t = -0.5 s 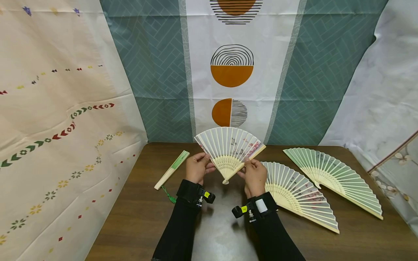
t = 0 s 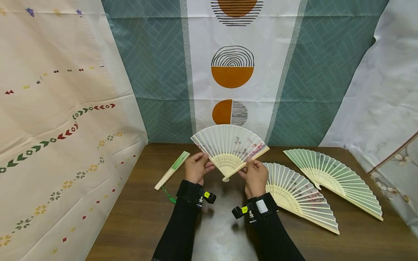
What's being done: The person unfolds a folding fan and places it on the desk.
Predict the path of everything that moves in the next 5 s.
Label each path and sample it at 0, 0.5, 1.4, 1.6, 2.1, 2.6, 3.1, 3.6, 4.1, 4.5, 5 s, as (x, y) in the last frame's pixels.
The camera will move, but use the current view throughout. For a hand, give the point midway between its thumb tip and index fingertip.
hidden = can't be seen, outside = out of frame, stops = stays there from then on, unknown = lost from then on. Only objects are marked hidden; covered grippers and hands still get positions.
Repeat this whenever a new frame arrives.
white folding fan with pink flowers: (229, 149) (228, 145) (229, 140) (230, 137) (230, 137) (228, 150) (224, 185) (226, 201) (235, 208) (237, 209) (238, 213)
left hand: (206, 154) (204, 152) (203, 152) (203, 152) (202, 151) (197, 157) (193, 184) (194, 195) (203, 203) (203, 205) (202, 208)
right hand: (246, 158) (248, 158) (253, 158) (254, 158) (256, 158) (255, 171) (248, 208) (251, 228) (261, 238) (264, 241) (263, 250)

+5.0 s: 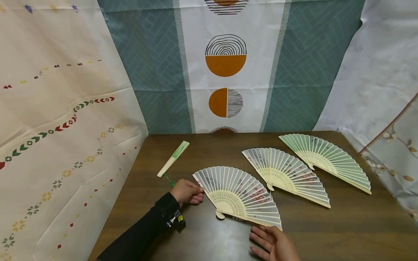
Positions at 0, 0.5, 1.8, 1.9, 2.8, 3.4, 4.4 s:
white folding fan with pink flowers: (235, 194) (226, 192) stops
green folding fan with tassel: (174, 159) (174, 159) (181, 158) (181, 159) (215, 145) (221, 148) (223, 148)
left hand: (203, 193) (191, 167) (175, 159) (175, 160) (212, 145) (219, 148) (218, 149)

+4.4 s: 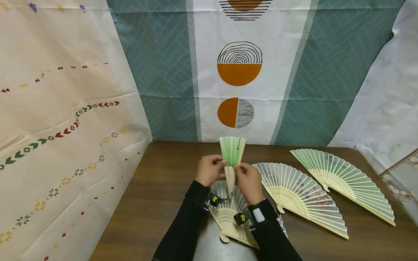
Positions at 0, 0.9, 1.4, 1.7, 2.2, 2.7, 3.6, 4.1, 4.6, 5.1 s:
green folding fan with tassel: (231, 161) (234, 155) (236, 152) (237, 149) (238, 147) (239, 145) (240, 142) (239, 140) (237, 136) (238, 136)
left hand: (226, 162) (222, 158) (219, 156) (219, 154) (217, 154) (216, 153) (212, 152) (210, 151) (207, 151) (207, 152)
right hand: (232, 165) (240, 162) (246, 160) (249, 160) (251, 159) (254, 160) (258, 158) stops

